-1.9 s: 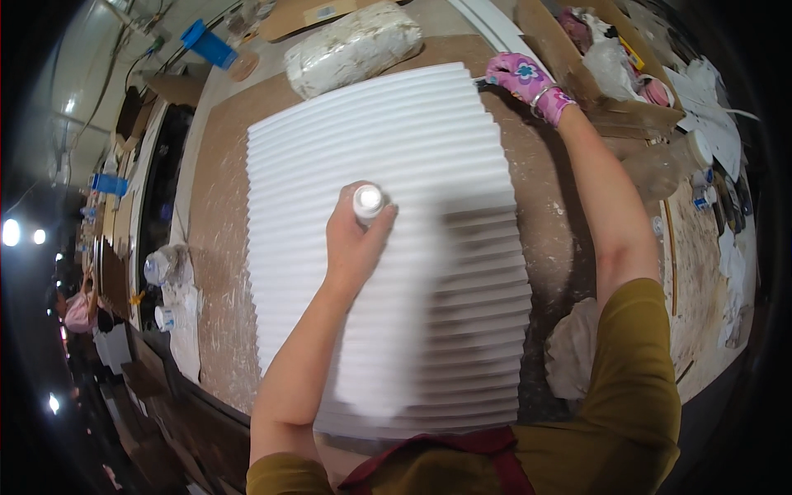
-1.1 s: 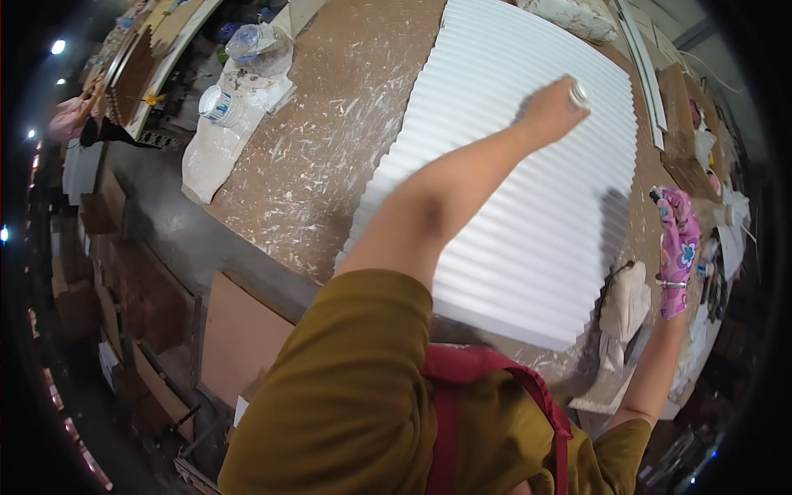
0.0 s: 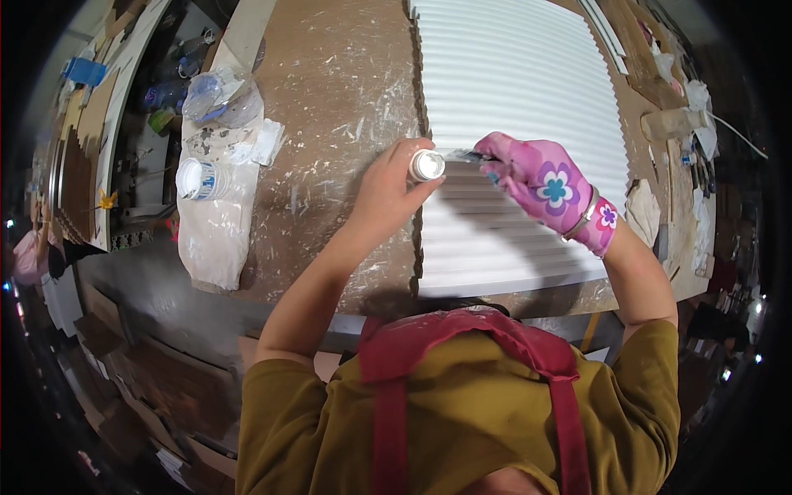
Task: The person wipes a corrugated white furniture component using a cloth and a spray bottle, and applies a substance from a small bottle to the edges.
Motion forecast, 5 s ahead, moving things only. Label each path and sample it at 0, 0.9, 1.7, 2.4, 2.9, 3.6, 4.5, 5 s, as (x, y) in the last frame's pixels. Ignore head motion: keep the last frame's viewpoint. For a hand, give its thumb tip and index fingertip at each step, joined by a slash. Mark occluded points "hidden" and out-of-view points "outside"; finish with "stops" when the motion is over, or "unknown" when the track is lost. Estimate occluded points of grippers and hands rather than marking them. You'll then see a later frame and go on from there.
small white jar: (427, 166) (434, 183) (443, 182) (434, 154) (367, 89) (374, 87) stops
small dark-handled putty knife: (468, 156) (465, 181) (467, 189) (471, 157) (461, 27) (438, 41) outside outside
left hand: (436, 180)/(427, 148) (440, 198)/(440, 167) (442, 192)/(444, 163) (437, 166)/(432, 133) (385, 96)/(367, 80) stops
right hand: (503, 176)/(476, 152) (488, 185)/(481, 193) (490, 189)/(486, 192) (491, 156)/(482, 172) (482, 28)/(471, 30) (456, 38)/(447, 34) outside outside

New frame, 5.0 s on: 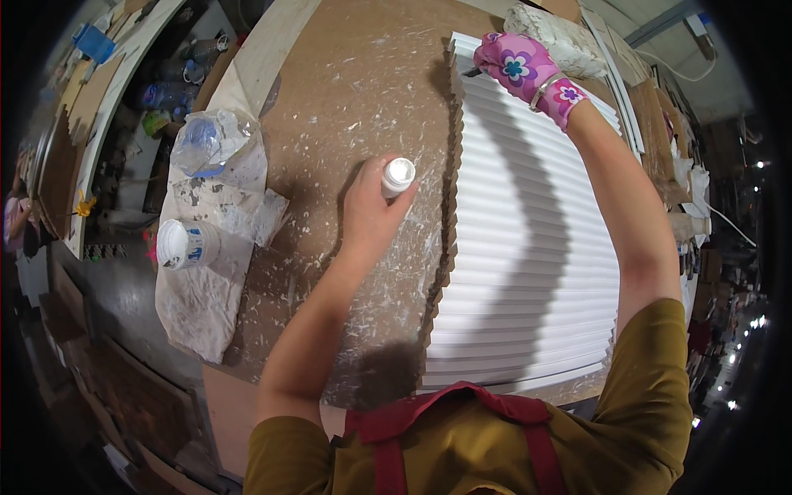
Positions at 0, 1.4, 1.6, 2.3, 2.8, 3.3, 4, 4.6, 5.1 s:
small white jar: (397, 176) (390, 170) (386, 165) (406, 339) (527, 393) (561, 396) (606, 345) (644, 340) (648, 294)
small dark-handled putty knife: (473, 72) (529, 120) (559, 210) (566, 382) (565, 429) (599, 413) (647, 359) (666, 336) (670, 292)
left hand: (409, 186)/(393, 161) (406, 181)/(389, 158) (404, 178)/(385, 156) (426, 357)/(425, 330) (527, 407)/(538, 385) (558, 402)/(573, 390) (610, 366)/(614, 337) (635, 351)/(657, 323) (644, 247)/(649, 240)
right hand: (490, 68)/(488, 66) (545, 123)/(543, 124) (575, 214)/(574, 212) (572, 375)/(568, 366) (571, 411)/(563, 409) (598, 399)/(593, 396) (635, 367)/(632, 358) (642, 348)/(652, 335) (650, 304)/(659, 293)

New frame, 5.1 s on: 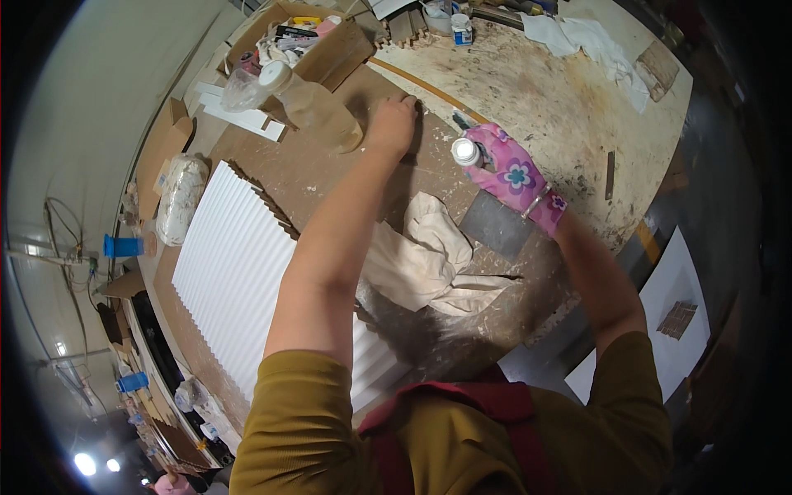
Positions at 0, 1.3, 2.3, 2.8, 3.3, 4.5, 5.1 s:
small white jar: (467, 153) (450, 153) (371, 102) (371, 102) (371, 102) hidden hidden
small dark-handled putty knife: (462, 121) (441, 122) (408, 117) (402, 121) stops
small round jar cap: hidden (448, 149) (369, 92) (369, 92) (369, 92) hidden hidden
cream wiping cloth: (427, 257) (427, 257) (427, 257) (399, 250) (272, 323) (204, 343) (191, 313)
left hand: (413, 116)/(413, 100) (454, 167)/(457, 135) (269, 398)/(258, 388) (323, 419)/(287, 407) (279, 355)/(253, 336) (206, 340)/(211, 339) (199, 316)/(191, 309)
right hand: (470, 168)/(470, 136) (453, 167)/(454, 136) (430, 133)/(414, 104) (419, 266)/(392, 245) (289, 345)/(274, 338) (275, 282)/(261, 256) (276, 284)/(261, 262)

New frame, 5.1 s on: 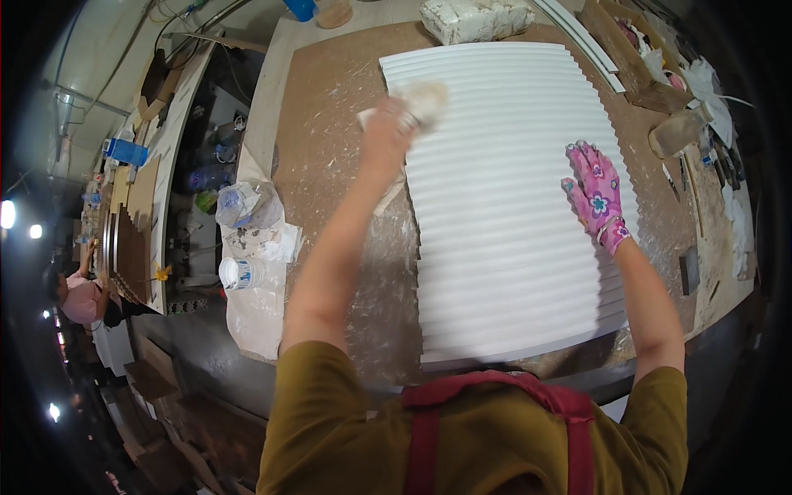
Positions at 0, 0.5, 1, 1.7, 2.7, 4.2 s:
cream wiping cloth: (413, 109) (353, 100) (371, 77) (351, 65) (652, 257) (613, 333)
left hand: (406, 121)/(396, 105) (356, 109)/(352, 94) (362, 99)/(361, 81) (344, 83)/(346, 66) (562, 294)/(554, 246) (233, 282)/(231, 278)
right hand: (572, 179)/(576, 151) (570, 180)/(573, 149) (572, 181)/(574, 149) (574, 183)/(577, 152) (628, 271)/(640, 214) (291, 229)/(292, 233)

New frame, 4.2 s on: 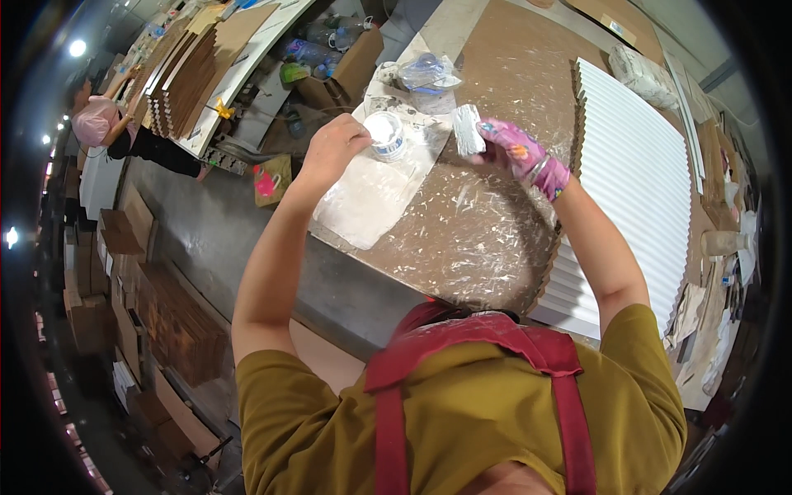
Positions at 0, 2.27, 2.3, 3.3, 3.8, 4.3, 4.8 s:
white rectangular applicator pad: (468, 130) (398, 123) (399, 123) (398, 110) (370, 108) (400, 101) (390, 131)
thin metal spatula with white tip: (366, 134) (373, 139) (373, 137) (362, 130) (347, 137) (360, 134) (353, 114)
left hand: (368, 142)/(364, 137) (352, 147)/(353, 148) (354, 147)/(355, 148) (345, 135)/(347, 143) (341, 138)/(343, 147) (354, 136)/(350, 148) (358, 122)/(352, 127)
right hand: (479, 128)/(467, 132) (415, 118)/(401, 121) (414, 116)/(401, 119) (407, 124)/(408, 112) (381, 123)/(382, 104) (418, 96)/(408, 98) (405, 134)/(403, 128)

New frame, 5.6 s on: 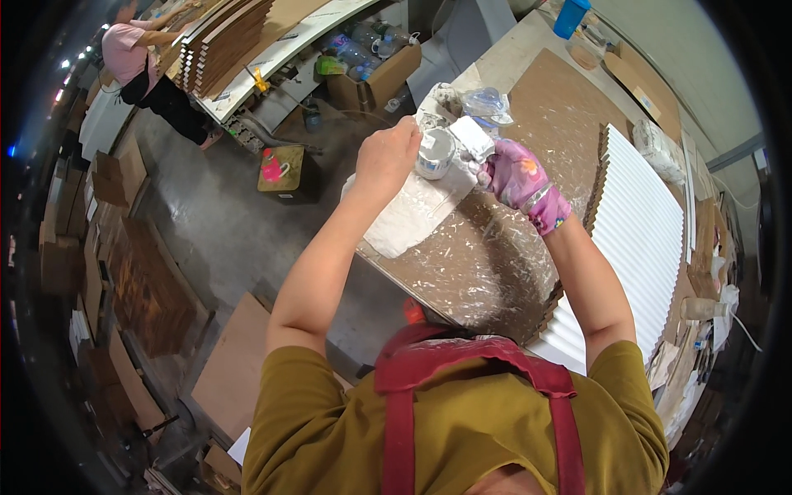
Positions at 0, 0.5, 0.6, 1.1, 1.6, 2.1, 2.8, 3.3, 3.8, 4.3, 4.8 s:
white rectangular applicator pad: (471, 137) (448, 156) (462, 167) (445, 140) (592, 274) (624, 326) (590, 335) (639, 360) (647, 380) (618, 358) (548, 323)
left hand: (418, 136)/(409, 138) (422, 137)/(414, 134) (418, 137)/(410, 136) (416, 131)/(411, 129) (495, 234)/(498, 200) (521, 337)/(530, 296) (515, 339)/(519, 306) (514, 340)/(523, 303) (517, 339)/(525, 303) (513, 337)/(522, 301) (527, 341)/(523, 292)
right hand: (486, 139)/(473, 143) (466, 167)/(458, 160) (474, 170)/(464, 168) (457, 163)/(455, 143) (605, 289)/(591, 272) (624, 337)/(628, 320) (592, 350)/(600, 331) (631, 371)/(646, 357) (645, 386)/(650, 383) (615, 372)/(626, 357) (553, 341)/(564, 318)

